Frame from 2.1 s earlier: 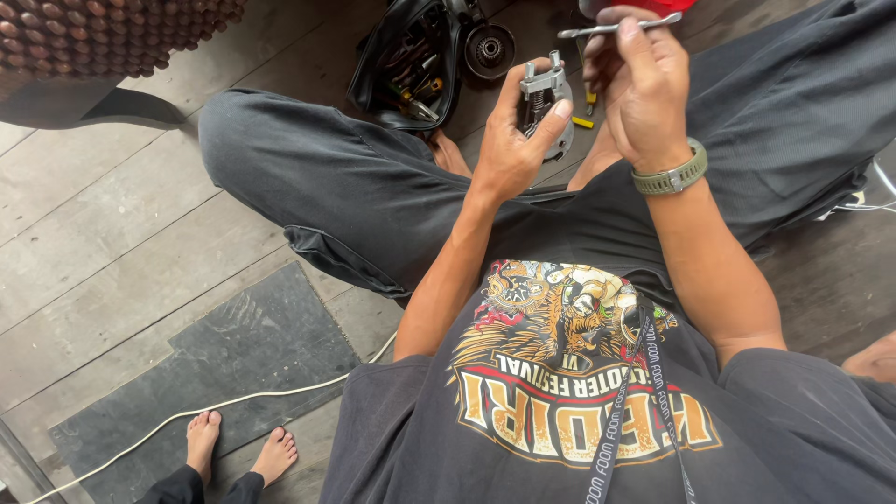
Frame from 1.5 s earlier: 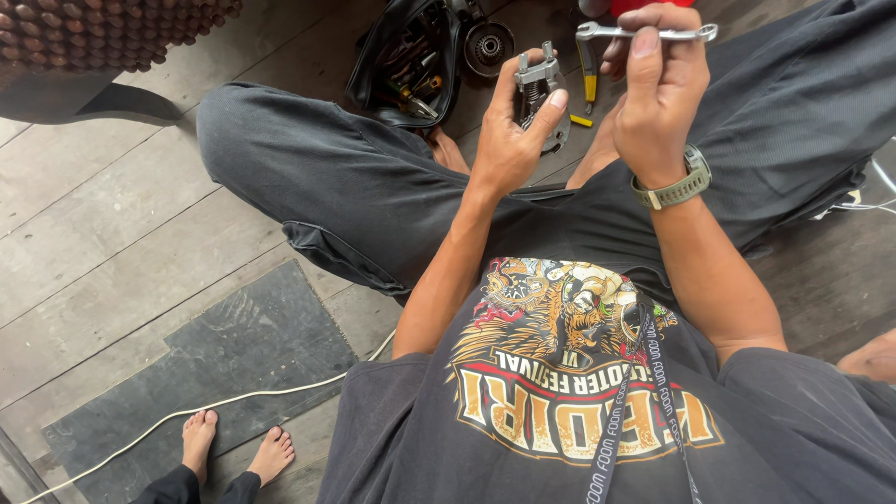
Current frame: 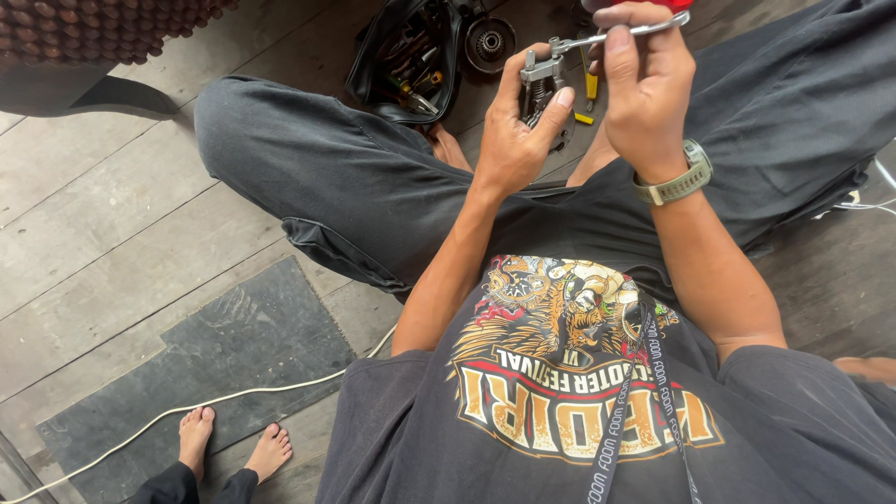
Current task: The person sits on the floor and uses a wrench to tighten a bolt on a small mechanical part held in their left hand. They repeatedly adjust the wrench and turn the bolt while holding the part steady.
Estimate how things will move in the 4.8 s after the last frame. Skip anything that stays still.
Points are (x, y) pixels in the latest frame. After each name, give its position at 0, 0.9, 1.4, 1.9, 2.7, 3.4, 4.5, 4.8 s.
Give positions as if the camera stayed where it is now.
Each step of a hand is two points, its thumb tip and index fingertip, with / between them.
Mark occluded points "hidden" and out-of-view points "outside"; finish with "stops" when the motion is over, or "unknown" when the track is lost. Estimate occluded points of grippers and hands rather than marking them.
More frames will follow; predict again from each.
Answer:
silver combination wrench: (620, 34) (614, 48) (609, 51) stops
right hand: (617, 29)/(605, 21) (575, 42)/(573, 40) (571, 49)/(572, 59) (568, 52)/(567, 57) (571, 54)/(564, 53) (576, 48)/(565, 48) (574, 48)/(576, 48) (573, 48)/(577, 49)

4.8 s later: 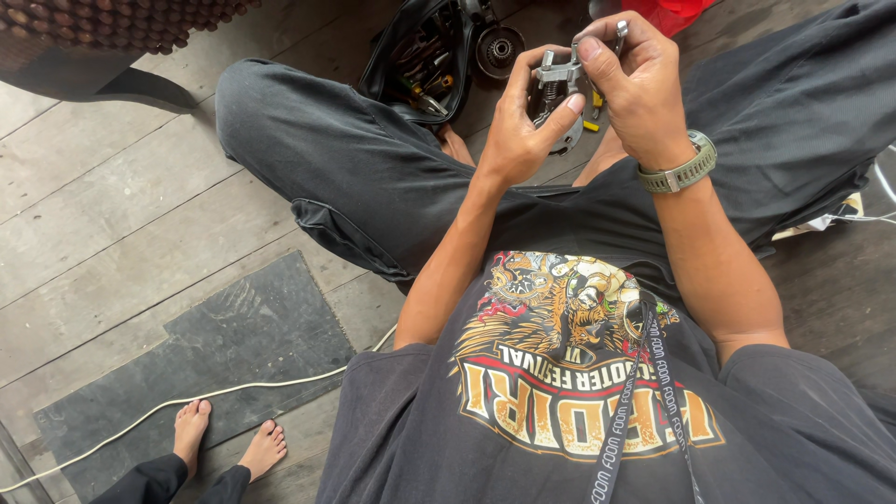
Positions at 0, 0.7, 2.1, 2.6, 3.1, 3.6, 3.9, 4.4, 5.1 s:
silver combination wrench: (616, 50) (616, 51) (618, 48) (651, 40) (640, 33) (606, 61) (601, 65) (586, 67) (643, 19)
right hand: (581, 43)/(584, 45) (583, 40)/(582, 43) (599, 27)/(582, 39) (692, 4)/(639, 17) (659, 23)/(640, 29) (607, 59)/(603, 56) (595, 64)/(596, 56) (571, 74)/(577, 58) outside/(628, 15)

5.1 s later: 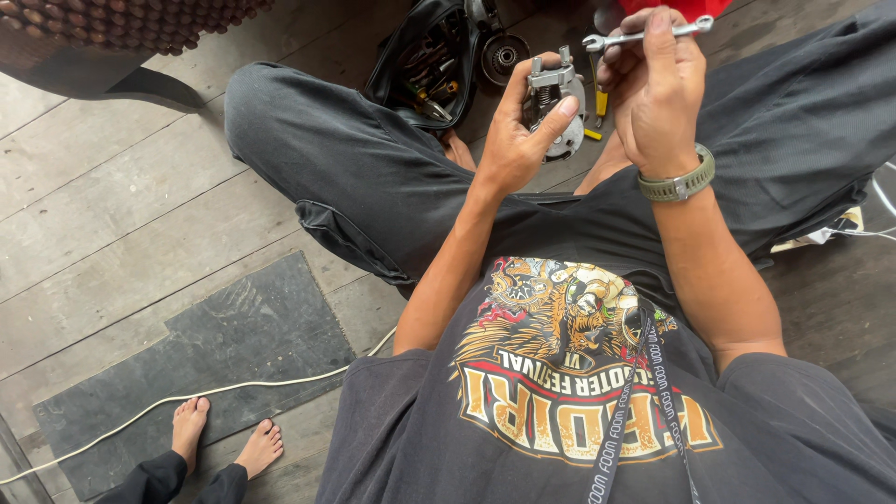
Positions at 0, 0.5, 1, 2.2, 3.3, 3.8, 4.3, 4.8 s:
silver combination wrench: (647, 34) (609, 68) (584, 90) (630, 42) (588, 88) (575, 84) (607, 43) (624, 62)
small metal mechanical part with spring and bolts: (553, 98) (549, 101) (551, 104) (553, 102) (545, 107) (540, 108) (540, 104) (532, 102)
left hand: (573, 103)/(561, 66) (570, 105)/(558, 65) (575, 107)/(563, 68) (574, 108)/(561, 68) (565, 111)/(552, 70) (561, 113)/(546, 72) (560, 108)/(547, 71) (548, 99)/(536, 63)
right hand: (663, 12)/(632, 29) (598, 63)/(592, 58) (564, 83)/(568, 72) (637, 28)/(621, 37) (574, 84)/(574, 73) (557, 78)/(559, 64) (616, 30)/(596, 48) (618, 55)/(609, 53)

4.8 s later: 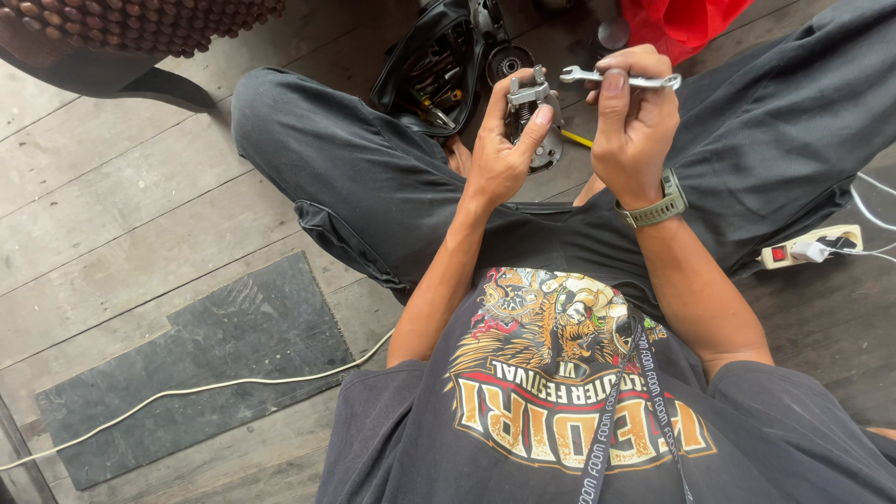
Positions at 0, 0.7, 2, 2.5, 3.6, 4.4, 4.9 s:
silver combination wrench: (620, 78) (574, 100) (622, 69) (572, 105) (578, 100) (635, 59) (613, 79)
right hand: (615, 71)/(607, 69) (560, 95)/(560, 84) (610, 63)/(610, 62) (552, 101)/(561, 93) (561, 92)/(566, 89) (634, 43)/(618, 58) (602, 70)/(602, 70)

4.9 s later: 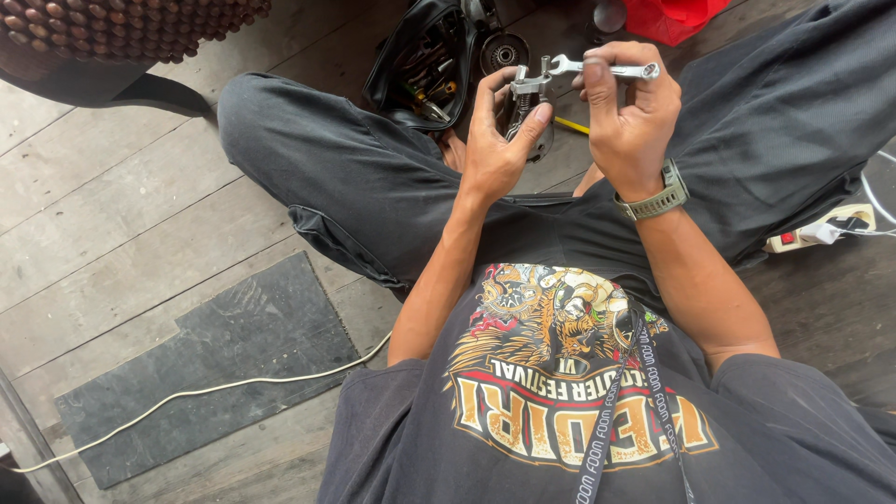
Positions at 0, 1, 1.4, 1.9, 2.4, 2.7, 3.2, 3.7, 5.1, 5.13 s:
silver combination wrench: (603, 69) (570, 89) (596, 64) (627, 50) (594, 76) (578, 85) (605, 61) (595, 72) (577, 86) (578, 86)
left hand: (547, 110)/(522, 72) (547, 106)/(523, 72) (547, 106)/(523, 72) (543, 107)/(519, 70) (547, 106)/(526, 72) (549, 106)/(525, 72) (557, 121)/(539, 82) (556, 124)/(547, 84) (536, 104)/(513, 64) (535, 105)/(514, 64)
right hand: (592, 60)/(592, 59) (553, 87)/(561, 76) (588, 57)/(582, 55) (626, 43)/(617, 41) (586, 71)/(580, 67) (577, 80)/(572, 73) (572, 55)/(572, 69) (559, 73)/(585, 95) (572, 93)/(564, 69) (574, 94)/(565, 70)

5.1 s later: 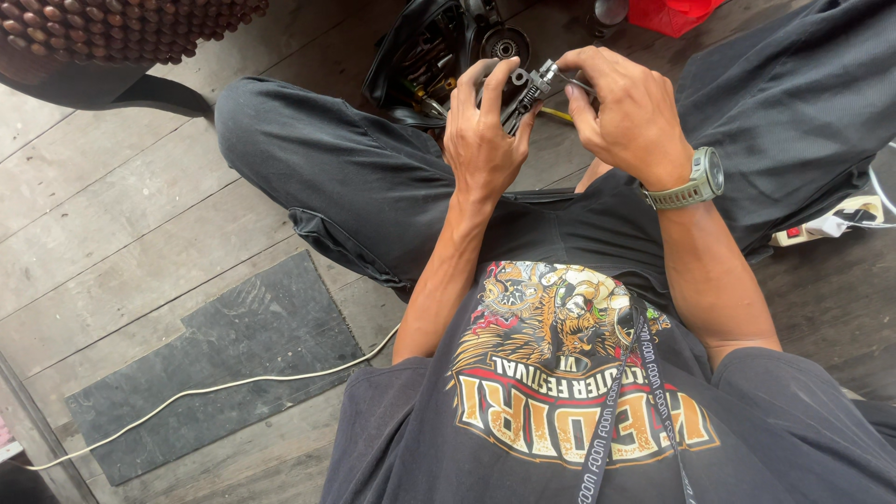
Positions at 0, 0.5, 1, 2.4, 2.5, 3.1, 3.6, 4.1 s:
silver combination wrench: (577, 81) (578, 85) (584, 85) (612, 47) (603, 60) (597, 64) (595, 64) (603, 57)
left hand: (535, 101)/(512, 61) (535, 103)/(518, 62) (552, 105)/(524, 67) (544, 106)/(530, 69) stops
right hand: (573, 89)/(564, 66) (567, 85)/(562, 69) (570, 80)/(562, 63) (598, 54)/(588, 45) (583, 61)/(562, 56) (573, 68)/(555, 59) (572, 67)/(555, 60) (576, 62)/(563, 53)

